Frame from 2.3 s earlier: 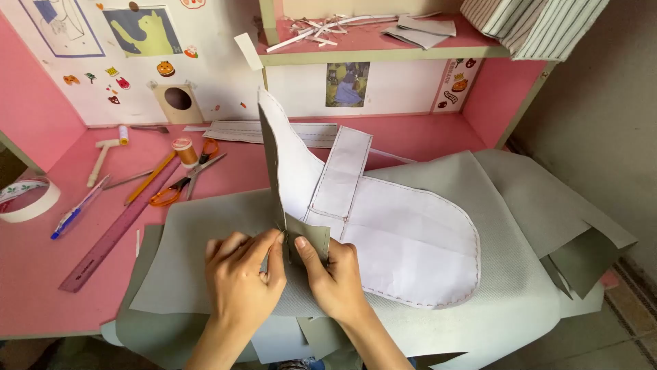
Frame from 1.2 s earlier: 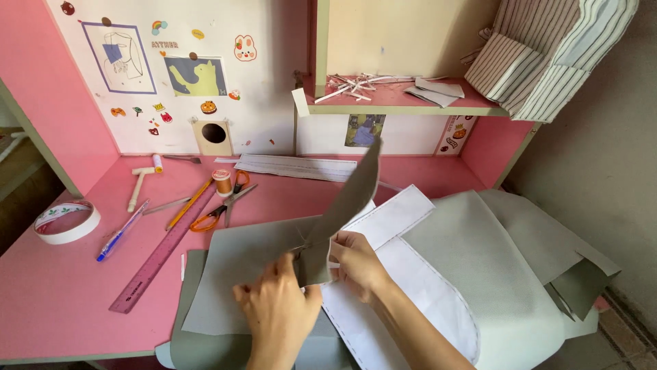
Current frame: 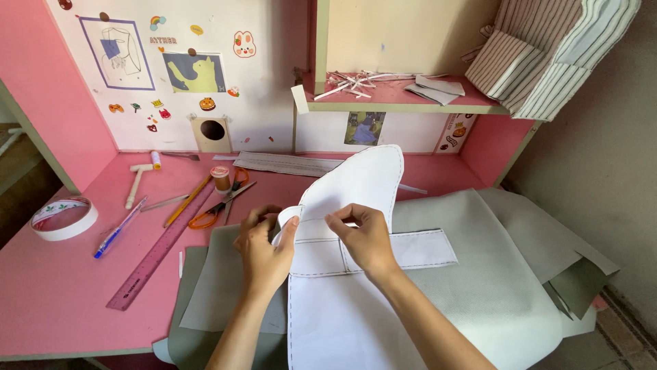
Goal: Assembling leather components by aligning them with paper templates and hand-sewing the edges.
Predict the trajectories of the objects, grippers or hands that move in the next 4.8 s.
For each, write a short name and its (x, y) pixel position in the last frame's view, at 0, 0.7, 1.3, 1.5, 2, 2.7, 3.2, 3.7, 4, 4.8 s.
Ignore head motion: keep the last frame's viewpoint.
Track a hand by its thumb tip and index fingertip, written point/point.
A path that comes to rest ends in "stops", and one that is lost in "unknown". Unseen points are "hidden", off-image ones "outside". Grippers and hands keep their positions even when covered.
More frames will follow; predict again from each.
grey-green leather bag panel with white lining: (341, 257) (335, 260) (344, 263) (343, 265) (371, 276) (373, 268) (369, 263) (374, 267) (373, 268) (376, 274)
sewing needle with thread: (326, 218) (397, 231) (444, 274) (445, 274) (386, 251) (365, 254) (347, 252) (321, 246) (319, 246) (340, 248)
left hand: (299, 219)/(291, 226) (274, 219)/(272, 224) (282, 220)/(278, 235) (282, 223)/(280, 228) (312, 267)/(326, 238) (312, 290)/(334, 259) (312, 251)/(310, 233) (310, 249)/(308, 241) (309, 248)/(310, 240) (328, 266)/(325, 245)
right hand: (327, 219)/(329, 223) (401, 229)/(394, 237) (446, 278)/(442, 286) (445, 276)/(442, 284) (395, 249)/(391, 246) (373, 260)/(365, 253) (349, 253)/(343, 256) (328, 248)/(320, 255) (327, 249)/(320, 252) (339, 254)/(329, 262)

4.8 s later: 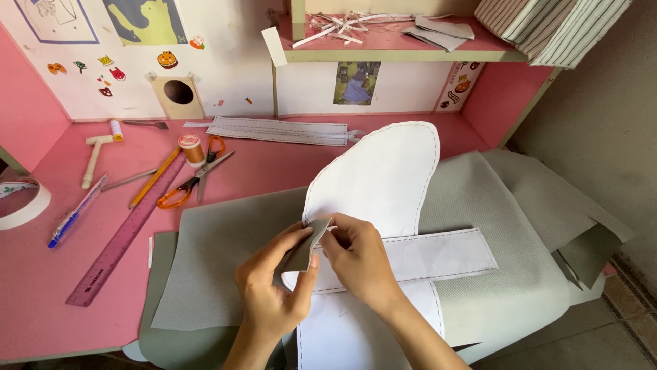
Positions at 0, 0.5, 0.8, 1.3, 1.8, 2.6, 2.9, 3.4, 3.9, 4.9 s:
grey-green leather bag panel with white lining: (370, 259) (364, 261) (364, 261) (363, 260) (360, 259) (363, 237) (368, 229) (375, 236) (376, 231) (388, 249)
sewing needle with thread: (326, 229) hidden hidden hidden hidden (299, 216) (300, 232) (296, 231) (297, 237) (299, 236)
left hand: (312, 255)/(307, 229) (302, 248)/(293, 224) (304, 248)/(302, 231) (304, 246)/(304, 232) (304, 244)/(306, 228) (322, 249)/(298, 229) (299, 245)/(299, 236) (293, 241)/(295, 236) (297, 247)/(298, 238) (288, 238)/(304, 232)
right hand: (325, 236)/(314, 246) (327, 239)/(301, 241) (328, 238)/(302, 246) (334, 235)/(330, 253) (333, 233)/(347, 240) (301, 212)/(283, 224) (317, 218)/(301, 212) (315, 212)/(315, 223) (309, 227)/(307, 241) (306, 228)/(310, 250)

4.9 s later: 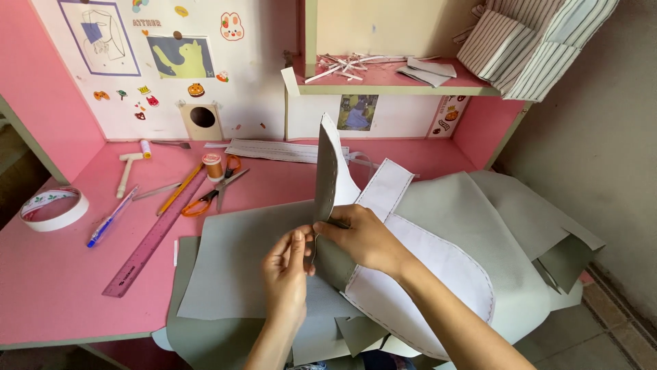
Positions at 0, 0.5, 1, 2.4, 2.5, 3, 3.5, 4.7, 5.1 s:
grey-green leather bag panel with white lining: (382, 242) (391, 241) (403, 237) (401, 240) (401, 241) (402, 241) (404, 242) (398, 246) (399, 246)
sewing needle with thread: (308, 234) (256, 216) (180, 244) (333, 246) stops
left hand: (299, 235)/(312, 232) (251, 216)/(259, 228) (174, 247)/(190, 267) (322, 251)/(326, 250) stops
right hand: (316, 224)/(319, 243) (343, 218)/(356, 239) (367, 218)/(394, 234) (354, 234)/(347, 226) (354, 233)/(346, 226) (353, 233)/(344, 245) (349, 236)/(355, 256) (342, 241)/(339, 248) (338, 240)/(337, 247)

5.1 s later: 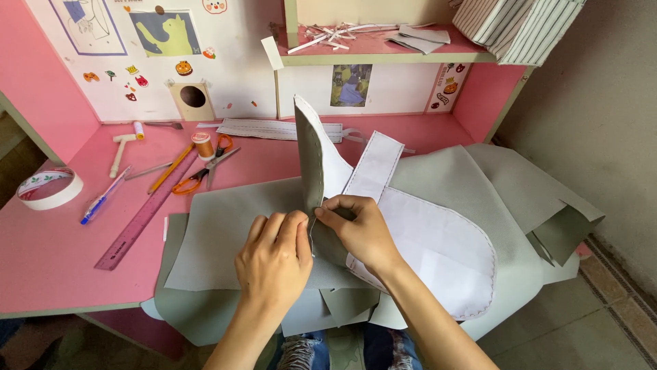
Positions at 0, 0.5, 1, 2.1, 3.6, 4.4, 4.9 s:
sewing needle with thread: (310, 216) (304, 219) (303, 219) (297, 219) stops
left hand: (300, 219)/(302, 222) (292, 220)/(297, 224) (292, 220)/(295, 221) (280, 228)/(288, 226) (282, 227)/(288, 232) (284, 226)/(288, 228) (286, 226)/(290, 227)
right hand: (316, 210)/(315, 218) (319, 212)/(315, 210) (317, 210)/(322, 233) (318, 218)/(305, 214) stops

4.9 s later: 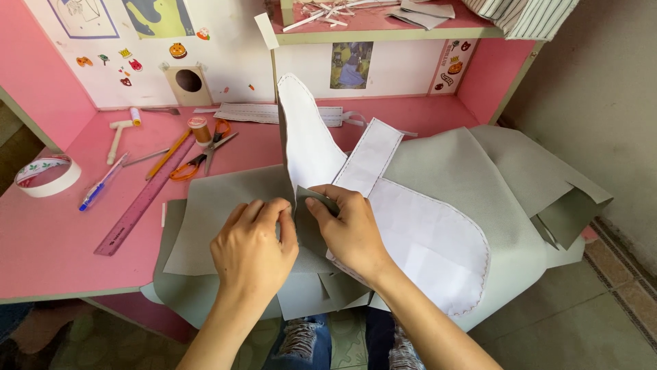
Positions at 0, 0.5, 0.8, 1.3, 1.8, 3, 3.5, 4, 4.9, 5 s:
grey-green leather bag panel with white lining: (372, 203) (370, 206) (369, 207) (369, 206) (368, 204) (373, 207) (364, 217) (365, 214) (355, 218) (355, 217)
sewing needle with thread: (292, 208) (292, 207) (286, 209) (292, 205) (283, 208) (324, 192) (395, 153) (479, 155) (432, 175) (425, 174)
left hand: (281, 209)/(285, 211) (284, 210)/(286, 209) (276, 217)/(278, 222) (282, 210)/(288, 212) (269, 216)/(274, 217) (306, 201)/(318, 193) (290, 203)/(294, 206) (287, 208)/(288, 212) (274, 220)/(271, 200) (273, 221)/(272, 201)
right hand: (313, 204)/(301, 201) (317, 204)/(307, 200) (313, 205)/(305, 203) (309, 208)/(299, 206) (302, 206)/(297, 212) (327, 196)/(321, 197) (394, 158)/(397, 163) (478, 155)/(475, 163) (433, 181)/(430, 174) (430, 176)/(428, 173)

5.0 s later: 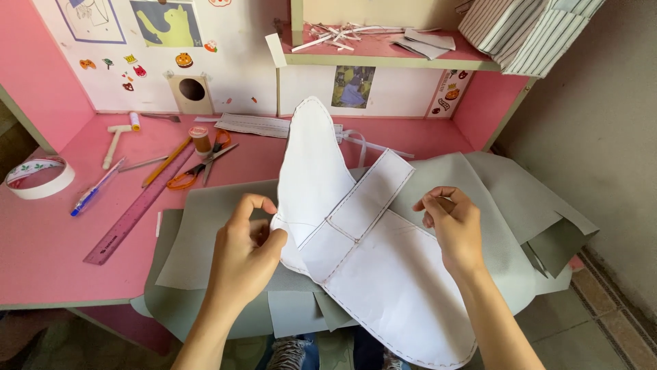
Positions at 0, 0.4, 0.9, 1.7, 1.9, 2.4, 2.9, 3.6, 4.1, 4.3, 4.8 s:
grey-green leather bag panel with white lining: (357, 238) (355, 235) (349, 230) (342, 224) (341, 225) (343, 226) (358, 228) (366, 229) (369, 232) (370, 233) (379, 234)
sewing needle with thread: (425, 197) (371, 180) (288, 205) (275, 216) (274, 216) (273, 216) (302, 214) (307, 216) (315, 219) (331, 222) (345, 220)
left hand: (276, 239)/(276, 219) (281, 201)/(274, 212) (264, 210)/(267, 221) (257, 213)/(259, 228) (257, 214)/(259, 230) (265, 208)/(267, 224) (299, 226)/(285, 206) (315, 225)/(299, 206) (325, 224)/(309, 206) (334, 226)/(323, 218) (348, 228)/(332, 208)
right hand: (429, 200)/(428, 197) (372, 182)/(368, 179) (295, 201)/(285, 199) (285, 214)/(274, 214) (284, 217)/(275, 217) (281, 216)/(273, 218) (311, 215)/(305, 217) (325, 219)/(321, 224) (341, 225)/(327, 231) (355, 226)/(338, 228) (361, 221)/(349, 221)

